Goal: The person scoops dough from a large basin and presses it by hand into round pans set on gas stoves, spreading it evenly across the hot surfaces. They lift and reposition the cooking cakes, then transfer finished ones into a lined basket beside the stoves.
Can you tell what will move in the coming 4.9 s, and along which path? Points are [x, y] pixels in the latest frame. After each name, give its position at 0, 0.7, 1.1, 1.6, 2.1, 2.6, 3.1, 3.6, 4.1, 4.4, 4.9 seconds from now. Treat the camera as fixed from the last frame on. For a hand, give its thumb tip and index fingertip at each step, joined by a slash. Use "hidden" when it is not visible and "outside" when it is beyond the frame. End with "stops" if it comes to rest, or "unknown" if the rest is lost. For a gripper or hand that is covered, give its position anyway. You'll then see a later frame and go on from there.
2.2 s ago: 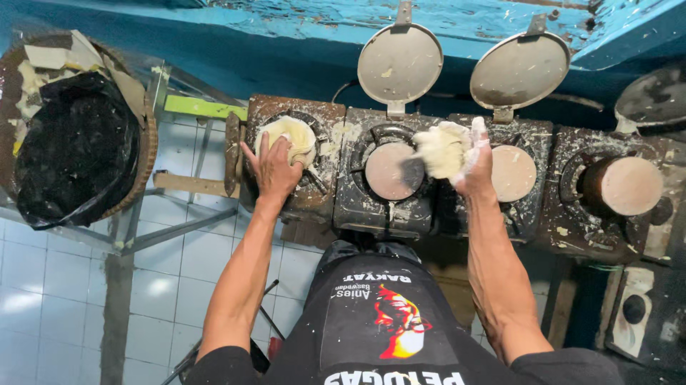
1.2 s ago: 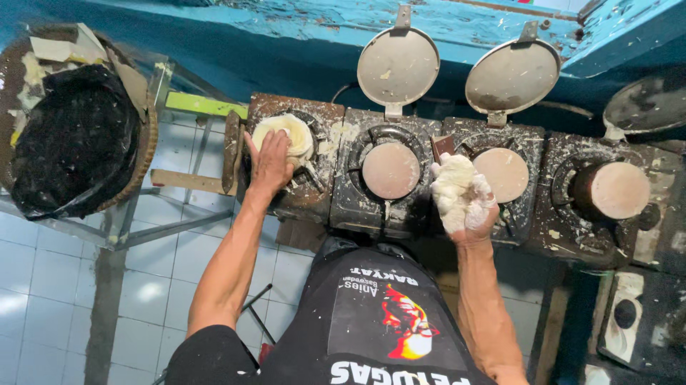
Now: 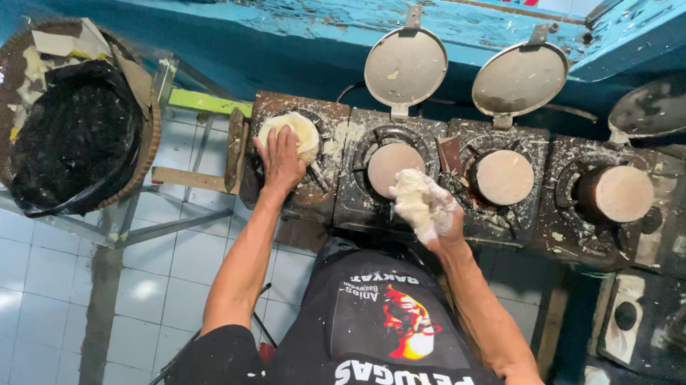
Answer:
sticky dough lump: [418, 200] [421, 217] [402, 204] [313, 188] [292, 187] [310, 183] [297, 135] [302, 139] [298, 142] [295, 140] [334, 145]
stack of thin round wrappers: [290, 137] [289, 138] [272, 126] [196, 126] [93, 108] [81, 108] [96, 114] stops
left hand: [295, 156]/[293, 136] [290, 167]/[295, 143] [257, 128]/[269, 117] [170, 135]/[181, 116] [69, 119]/[57, 108] [105, 118]/[78, 102] [130, 136]/[115, 117] [157, 154]/[148, 135] [269, 184]/[278, 163] [269, 181]/[279, 163] [263, 182]/[263, 169]
right hand: [441, 189]/[410, 171] [433, 210]/[411, 200] [423, 193]/[399, 178] [339, 174]/[322, 166] [304, 172]/[295, 163] [330, 178]/[312, 172] [287, 140]/[287, 123] [289, 146]/[299, 121] [289, 144]/[298, 132] [281, 148]/[288, 134] [354, 133]/[343, 129]

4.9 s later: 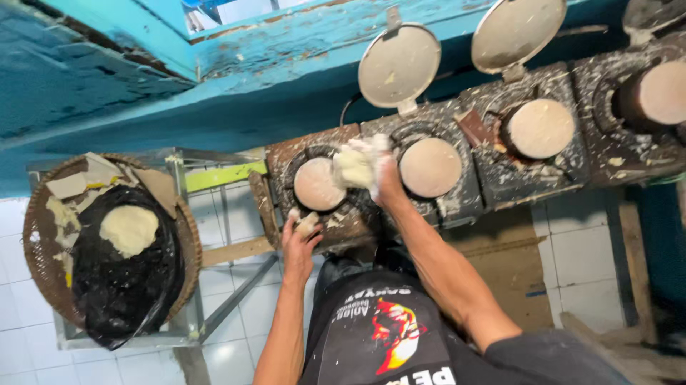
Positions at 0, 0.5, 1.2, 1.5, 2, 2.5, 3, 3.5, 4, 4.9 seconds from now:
sticky dough lump: [356, 166] [534, 272] outside hidden hidden hidden hidden hidden hidden hidden
left hand: [302, 226]/[295, 213] [381, 253]/[380, 238] [505, 301]/[507, 289] [597, 367]/[601, 358] [594, 362]/[587, 351] outside outside outside outside outside
right hand: [371, 147]/[357, 147] [588, 255]/[545, 235] outside outside outside outside outside outside outside outside

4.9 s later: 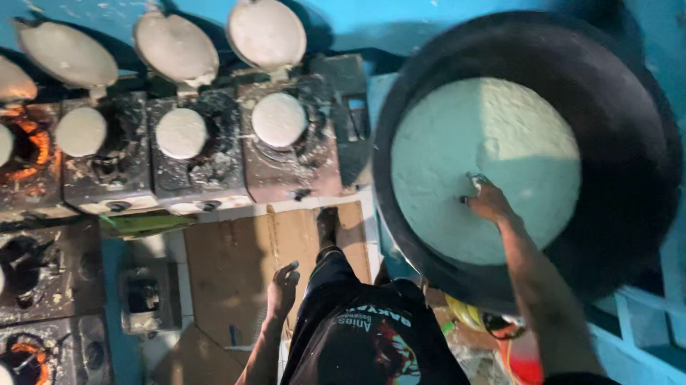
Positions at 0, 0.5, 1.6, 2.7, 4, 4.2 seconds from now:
sticky dough lump: hidden [472, 243] [513, 206] [478, 193] [428, 190] [426, 174]
left hand: [296, 271]/[295, 261] [276, 162]/[273, 134] [299, 140]/[284, 112] [235, 98]/[250, 102] [292, 97]/[280, 81] [293, 114]/[289, 102]
right hand: [454, 191]/[466, 168] [464, 226]/[467, 232] [557, 186]/[535, 174] [504, 186]/[487, 171] [461, 201]/[453, 170] [450, 180]/[434, 158]

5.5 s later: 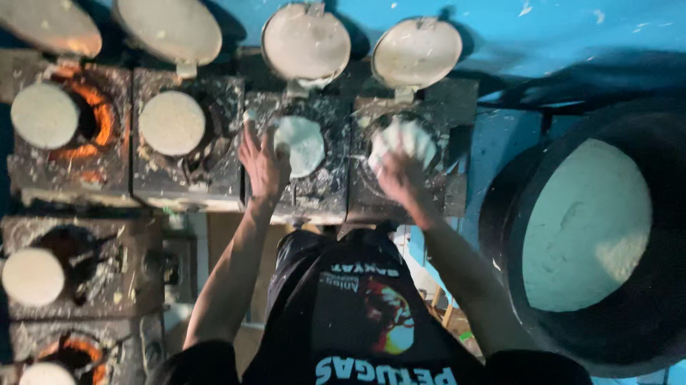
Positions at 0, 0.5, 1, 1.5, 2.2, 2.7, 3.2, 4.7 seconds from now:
sticky dough lump: [402, 145] [402, 151] [405, 146] [453, 123] [477, 164] [433, 175] [402, 157] [297, 145]
thin round wrapper: [297, 147] [295, 143] [292, 142] [294, 141] [290, 140] [290, 141] [189, 105] [175, 117]
left hand: [281, 151]/[273, 124] [316, 169]/[307, 147] [324, 162]/[306, 142] [329, 150]/[305, 140] [318, 154]/[300, 136] [316, 162]/[300, 139] [191, 101]/[179, 90] [213, 139]/[187, 118]
right hand: [391, 153]/[392, 131] [380, 178]/[377, 159] [396, 160]/[396, 144] [471, 112]/[453, 113] [510, 145]/[474, 145] [452, 162]/[433, 155] [419, 139]/[397, 140] [276, 171]/[273, 149]

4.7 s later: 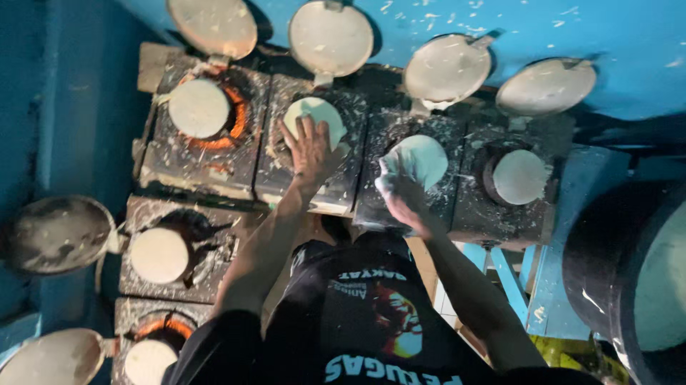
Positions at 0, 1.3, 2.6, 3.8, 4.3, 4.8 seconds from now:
sticky dough lump: [416, 161] [471, 159] [321, 119] [314, 125] [340, 105] [360, 90]
thin round wrapper: [314, 124] [320, 124] [80, 206] [140, 256] [144, 252] [121, 247]
left hand: [341, 148]/[321, 125] [316, 158]/[313, 134] [133, 223]/[117, 211] [190, 282]/[162, 264] [166, 273]/[136, 255] [204, 165]/[185, 143]
right hand: [391, 183]/[390, 162] [495, 131]/[466, 150] [322, 114]/[320, 114] [306, 146]/[308, 125] [352, 91]/[347, 90] [390, 72]/[370, 75]

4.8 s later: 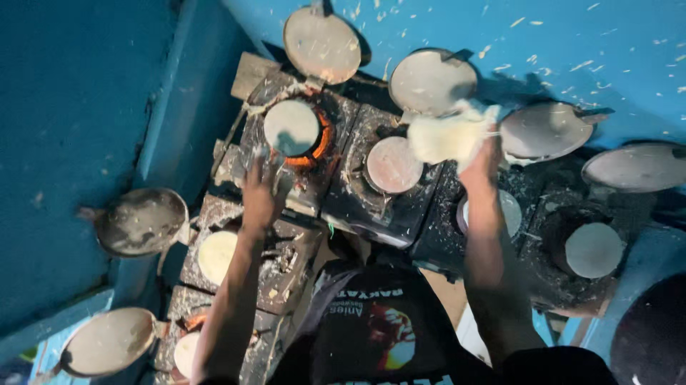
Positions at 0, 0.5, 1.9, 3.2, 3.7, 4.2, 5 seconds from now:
sticky dough lump: [448, 136] [417, 196] [412, 218] [376, 183] [282, 118] [289, 118] [280, 125]
thin round wrapper: [292, 127] [295, 124] [297, 123] [193, 109] [216, 257] [218, 257] [222, 255]
left hand: [287, 183]/[276, 160] [301, 139]/[295, 124] [306, 120]/[286, 111] [197, 126]/[188, 114] [241, 272]/[231, 260] [248, 277]/[232, 264] [257, 266]/[239, 261]
right hand: [485, 126]/[460, 123] [442, 176]/[408, 177] [437, 207]/[411, 203] [393, 159]/[369, 156] [272, 132]/[272, 118] [282, 128]/[273, 101] [267, 124]/[255, 115]

